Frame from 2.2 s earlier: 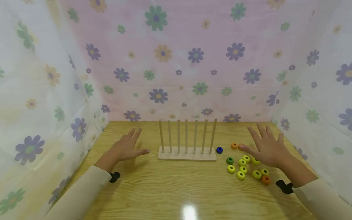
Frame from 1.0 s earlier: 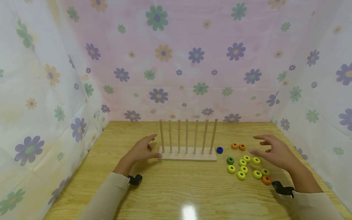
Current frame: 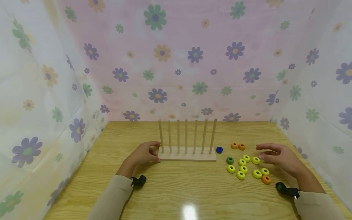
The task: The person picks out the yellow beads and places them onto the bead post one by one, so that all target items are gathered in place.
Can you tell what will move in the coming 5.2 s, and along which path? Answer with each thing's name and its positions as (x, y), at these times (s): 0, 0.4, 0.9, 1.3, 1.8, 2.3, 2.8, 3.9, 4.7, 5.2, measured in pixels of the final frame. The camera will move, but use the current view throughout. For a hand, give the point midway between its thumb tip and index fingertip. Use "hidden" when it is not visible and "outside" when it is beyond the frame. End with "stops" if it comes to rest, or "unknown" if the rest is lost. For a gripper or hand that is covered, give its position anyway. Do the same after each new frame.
yellow ring bead: (256, 160) (256, 160) (256, 160) (256, 160) (256, 160) (256, 159) (256, 157) (247, 141) (240, 133) (233, 129)
right hand: (264, 152) (263, 157) (262, 159) (261, 160) (261, 160) (260, 159) (261, 156) (251, 141) (244, 135) (238, 130)

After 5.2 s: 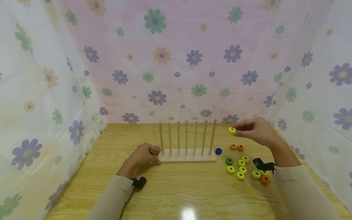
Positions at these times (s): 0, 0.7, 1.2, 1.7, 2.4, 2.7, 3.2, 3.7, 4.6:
yellow ring bead: (232, 130) (226, 127) (223, 123) (218, 121) (206, 119) (200, 118) (191, 119) (181, 119) (168, 119)
right hand: (237, 131) (232, 128) (228, 124) (223, 121) (211, 119) (205, 118) (196, 120) (185, 121) (172, 121)

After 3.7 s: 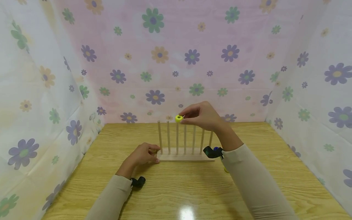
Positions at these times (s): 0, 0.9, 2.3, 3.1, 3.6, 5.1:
yellow ring bead: (179, 119) (166, 118) (159, 119) stops
right hand: (184, 120) (170, 120) (163, 120) stops

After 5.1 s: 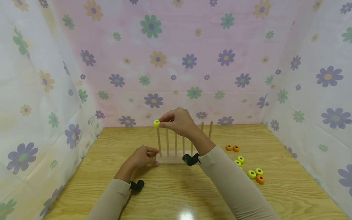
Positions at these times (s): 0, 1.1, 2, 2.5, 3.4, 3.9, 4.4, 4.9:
yellow ring bead: (157, 123) (161, 156) stops
right hand: (162, 125) (162, 124) (166, 123) (170, 126) (188, 135) (196, 138) (209, 142) (220, 143)

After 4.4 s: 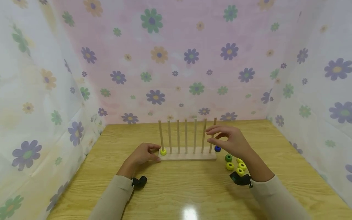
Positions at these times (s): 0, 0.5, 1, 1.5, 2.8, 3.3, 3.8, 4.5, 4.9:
right hand: (211, 139) (223, 140) (239, 140) (248, 142) (250, 150) (249, 153) stops

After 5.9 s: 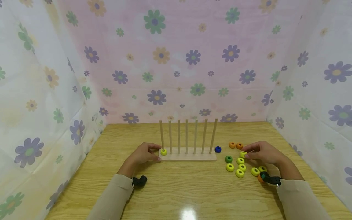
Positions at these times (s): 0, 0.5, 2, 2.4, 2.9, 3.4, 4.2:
yellow ring bead: (244, 154) (243, 151) (238, 141) (238, 139) (238, 138) (235, 137) (231, 133)
right hand: (247, 154) (247, 151) (241, 143) (241, 140) (241, 139) (239, 138) (234, 134)

